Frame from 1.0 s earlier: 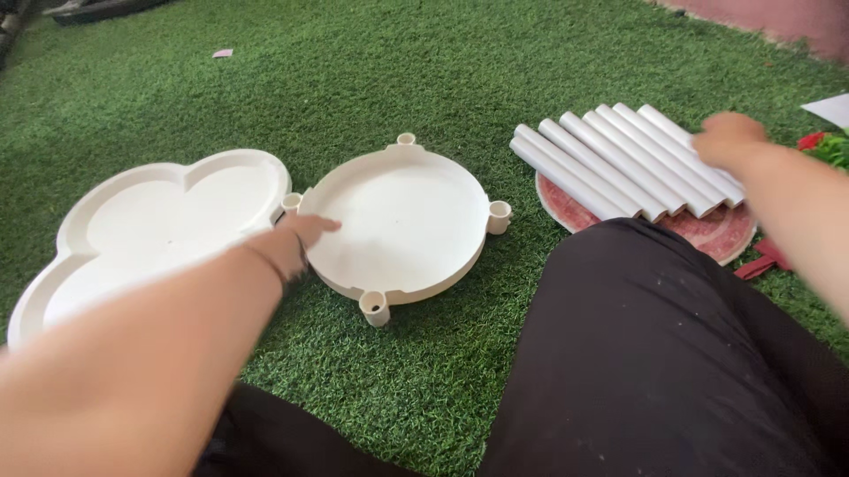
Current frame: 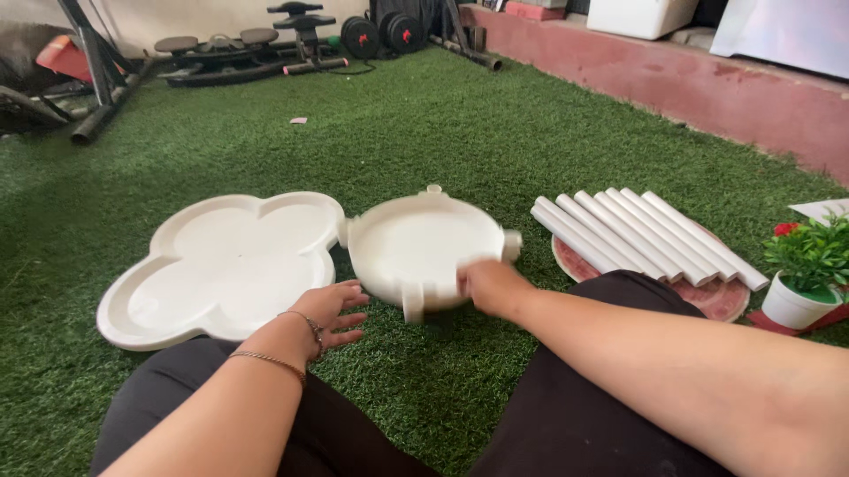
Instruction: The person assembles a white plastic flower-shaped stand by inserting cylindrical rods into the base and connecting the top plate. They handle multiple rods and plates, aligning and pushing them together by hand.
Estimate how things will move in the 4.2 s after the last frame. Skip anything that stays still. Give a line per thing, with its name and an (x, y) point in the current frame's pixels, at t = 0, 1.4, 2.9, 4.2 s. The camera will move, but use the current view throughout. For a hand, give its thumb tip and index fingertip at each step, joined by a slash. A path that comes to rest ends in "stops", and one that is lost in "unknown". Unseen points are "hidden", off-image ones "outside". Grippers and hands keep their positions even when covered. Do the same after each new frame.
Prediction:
round white plastic base with four sockets: (426, 248) (398, 237) (440, 275) (423, 270)
left hand: (357, 288)/(364, 282) (348, 260)/(347, 266) (385, 318)/(371, 332) (391, 307)/(388, 326)
right hand: (469, 295)/(464, 287) (496, 217)/(475, 223) (544, 252)/(557, 246) (623, 269)/(631, 267)

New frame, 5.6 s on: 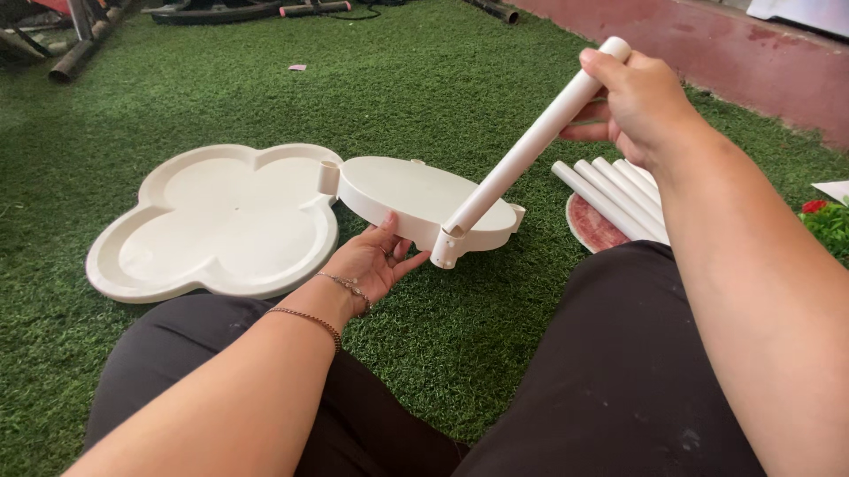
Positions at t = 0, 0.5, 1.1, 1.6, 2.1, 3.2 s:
round white plastic base with four sockets: (424, 201) (419, 200) (424, 217) (425, 215) (428, 214) (433, 218)
white plastic rod: (535, 139) (502, 127) (486, 157) (473, 169) (470, 178) (441, 180)
left hand: (391, 212)/(403, 221) (380, 212)/(393, 221) (403, 237)/(424, 253) (402, 239)/(419, 256) (398, 241)/(418, 259) (409, 247)/(415, 262)
right hand: (589, 52)/(581, 65) (515, 85)/(538, 40) (485, 128)/(509, 71) (463, 146)/(484, 86) (464, 164)/(484, 98) (490, 210)/(505, 166)

